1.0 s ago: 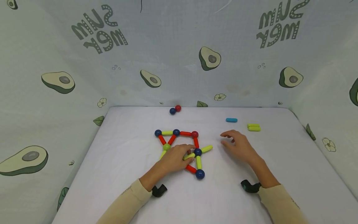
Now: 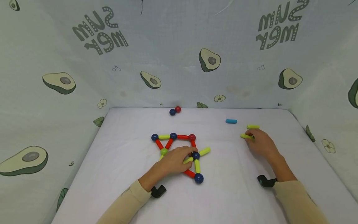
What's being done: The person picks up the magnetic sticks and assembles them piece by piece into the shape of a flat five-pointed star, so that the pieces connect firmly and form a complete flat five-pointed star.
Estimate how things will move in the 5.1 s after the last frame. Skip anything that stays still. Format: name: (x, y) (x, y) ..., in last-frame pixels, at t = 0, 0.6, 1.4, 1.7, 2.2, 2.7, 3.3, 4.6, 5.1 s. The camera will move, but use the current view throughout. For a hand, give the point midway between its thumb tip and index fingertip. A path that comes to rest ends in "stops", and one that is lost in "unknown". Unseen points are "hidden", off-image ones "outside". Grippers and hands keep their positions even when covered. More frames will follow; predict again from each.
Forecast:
yellow-green magnetic stick: (247, 137) (215, 140) (205, 139) (199, 136) stops
dark blue magnetic ball: (173, 112) (173, 112) (173, 112) (173, 112) (173, 112) (174, 114) (178, 121) (209, 138) (207, 138)
left hand: (201, 159) (202, 158) (203, 157) (202, 157) (197, 155) (195, 155) (196, 155) (194, 158) (203, 152)
right hand: (254, 138) (221, 140) (210, 137) (203, 126) (186, 115) (179, 116) (184, 122) (215, 140) (214, 139)

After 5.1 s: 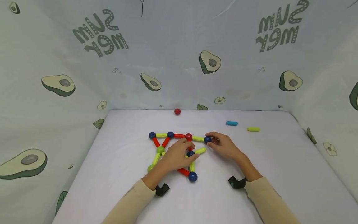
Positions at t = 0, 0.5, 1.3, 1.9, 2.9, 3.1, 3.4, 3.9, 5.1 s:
magnetic stick-and-ball star frame: (172, 156) (173, 156) (172, 155) (175, 152) (181, 150) (181, 150) (181, 150) (181, 150) (178, 151)
yellow-green magnetic stick: (200, 151) (201, 152) (199, 150) (200, 158) (189, 172) stops
yellow-green magnetic stick: (198, 139) (198, 139) (198, 139) (202, 149) (198, 166) stops
yellow-green magnetic stick: (253, 129) (253, 129) (253, 129) (253, 129) (252, 136) (244, 140) (228, 145) (214, 151) (206, 153)
dark blue magnetic ball: (208, 140) (208, 142) (207, 145) (210, 156) (198, 178) stops
left hand: (203, 154) (206, 156) (203, 150) (199, 157) (198, 161) (198, 160) (198, 159) (199, 160) (195, 163)
right hand: (214, 140) (215, 143) (213, 146) (228, 140) (257, 137) (250, 141) (234, 146) (218, 154) (193, 120)

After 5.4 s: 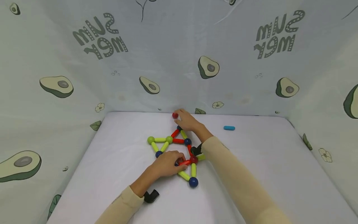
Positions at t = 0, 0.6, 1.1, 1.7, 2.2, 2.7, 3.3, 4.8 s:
red magnetic ball: (175, 115) (182, 119) (202, 133) (214, 152) (212, 154) (212, 154) (212, 154) (208, 148)
light blue magnetic stick: (229, 128) (229, 128) (229, 128) (229, 128) (229, 128) (228, 130) (203, 139) (198, 144)
left hand: (192, 167) (192, 166) (193, 164) (196, 161) (196, 160) (196, 159) (196, 159) (202, 144)
right hand: (181, 117) (187, 121) (207, 134) (220, 154) (226, 141) (234, 130) (209, 141) (215, 149)

